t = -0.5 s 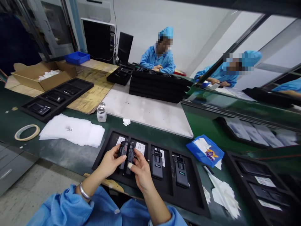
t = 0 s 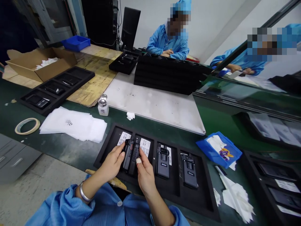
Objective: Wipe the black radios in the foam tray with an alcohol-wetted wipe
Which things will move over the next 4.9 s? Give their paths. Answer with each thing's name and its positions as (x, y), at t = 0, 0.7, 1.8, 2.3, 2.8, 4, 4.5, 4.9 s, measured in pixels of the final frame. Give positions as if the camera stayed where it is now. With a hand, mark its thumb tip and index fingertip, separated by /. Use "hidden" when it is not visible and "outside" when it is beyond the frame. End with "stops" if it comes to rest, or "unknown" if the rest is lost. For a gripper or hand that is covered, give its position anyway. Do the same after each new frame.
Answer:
black radio: (128, 154) (127, 156) (122, 156) (122, 164) (119, 162) (118, 169) (123, 149) (124, 145)
black radio: (135, 156) (134, 158) (138, 161) (139, 169) (140, 167) (135, 169) (142, 155) (146, 147)
left hand: (124, 151)/(126, 142) (122, 151)/(124, 143) (122, 163)/(118, 142) (121, 169)/(119, 151) (119, 169)/(117, 150) (120, 155)/(127, 147) (117, 144)/(123, 143) (119, 139)/(123, 138)
right hand: (138, 158)/(138, 147) (138, 158)/(139, 147) (132, 166)/(142, 152) (130, 171)/(138, 157) (130, 171)/(139, 156) (142, 164)/(140, 148) unknown

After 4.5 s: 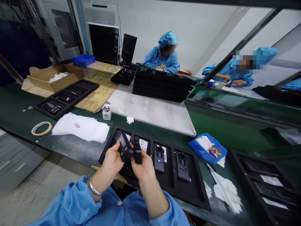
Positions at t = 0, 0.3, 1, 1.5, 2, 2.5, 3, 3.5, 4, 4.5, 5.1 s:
black radio: (125, 147) (125, 143) (125, 128) (129, 133) (123, 137) stops
black radio: (141, 151) (144, 145) (150, 135) (141, 139) (144, 143) stops
black radio: (159, 158) (159, 158) (159, 158) (159, 158) (159, 151) (163, 153) (164, 157) (167, 161) (167, 162) (167, 162) (173, 178)
black radio: (182, 166) (182, 166) (182, 166) (182, 166) (184, 165) (187, 164) (195, 168) (179, 164) (176, 165) (177, 164) (186, 183)
left hand: (120, 143)/(124, 141) (121, 139)/(124, 137) (125, 132)/(125, 123) (132, 134)/(125, 122) (167, 165)/(168, 146) (164, 164)/(170, 146) (173, 158)/(159, 138) (175, 160)/(168, 148) (173, 156)/(168, 149) (173, 156)/(168, 148) (174, 189)/(174, 163)

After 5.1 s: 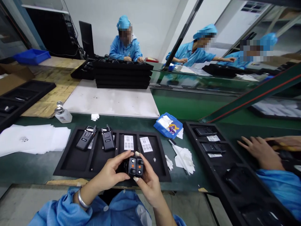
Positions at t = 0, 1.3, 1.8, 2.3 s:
black radio: (132, 166) (118, 161) (116, 164) (123, 144)
black radio: (139, 168) (132, 162) (132, 166) (150, 148)
left hand: (130, 178)/(129, 151) (119, 145)/(124, 150) (118, 147)/(123, 151) (121, 134)/(121, 130)
right hand: (136, 175)/(140, 155) (137, 152)/(133, 144) (135, 154)/(131, 147) (152, 142)/(154, 134)

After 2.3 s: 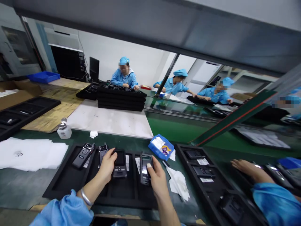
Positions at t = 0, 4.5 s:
black radio: (146, 169) (141, 163)
left hand: (119, 152)/(119, 148) (76, 160)/(77, 153)
right hand: (148, 163)/(149, 155) (163, 174)/(163, 173)

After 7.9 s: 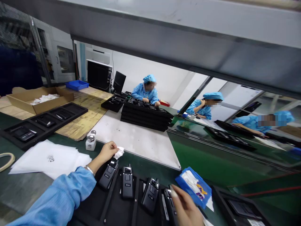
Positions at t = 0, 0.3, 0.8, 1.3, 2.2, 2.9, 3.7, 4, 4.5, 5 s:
black radio: (108, 174) (108, 174) (108, 174) (109, 173) (111, 172) (98, 193) (95, 195) (99, 192) (100, 195) (111, 168)
crumpled white wipe: (119, 152) (113, 171) (95, 156) (92, 139) (125, 159) (114, 189) (95, 187) (106, 181) (99, 186) (153, 207)
left hand: (121, 146)/(117, 149) (114, 164)/(110, 159) (86, 182)/(89, 172) (88, 190)/(93, 185) (107, 179)/(107, 162) (96, 202)/(90, 176) (97, 200)/(93, 173) (97, 201)/(93, 172) (97, 200)/(94, 172) (112, 169)/(106, 151)
right hand: (173, 193)/(172, 187) (114, 166)/(113, 164) (97, 155)/(94, 154) (94, 139)/(90, 141) (126, 157)/(125, 156) (122, 190)/(115, 189) (102, 185)/(93, 190) (113, 179)/(104, 181) (109, 182)/(101, 184) (158, 210)/(154, 205)

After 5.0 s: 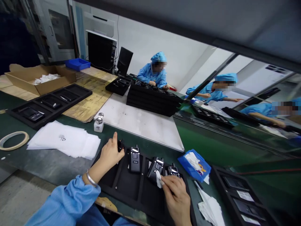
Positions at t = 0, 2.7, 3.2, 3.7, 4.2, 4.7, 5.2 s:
black radio: (135, 159) hidden hidden (135, 164) (142, 163) (140, 161) (140, 161)
black radio: (156, 169) (156, 169) (156, 169) (156, 169) (156, 169) (159, 169) (162, 189)
crumpled white wipe: (159, 180) hidden hidden (150, 177) outside (179, 219) (187, 203)

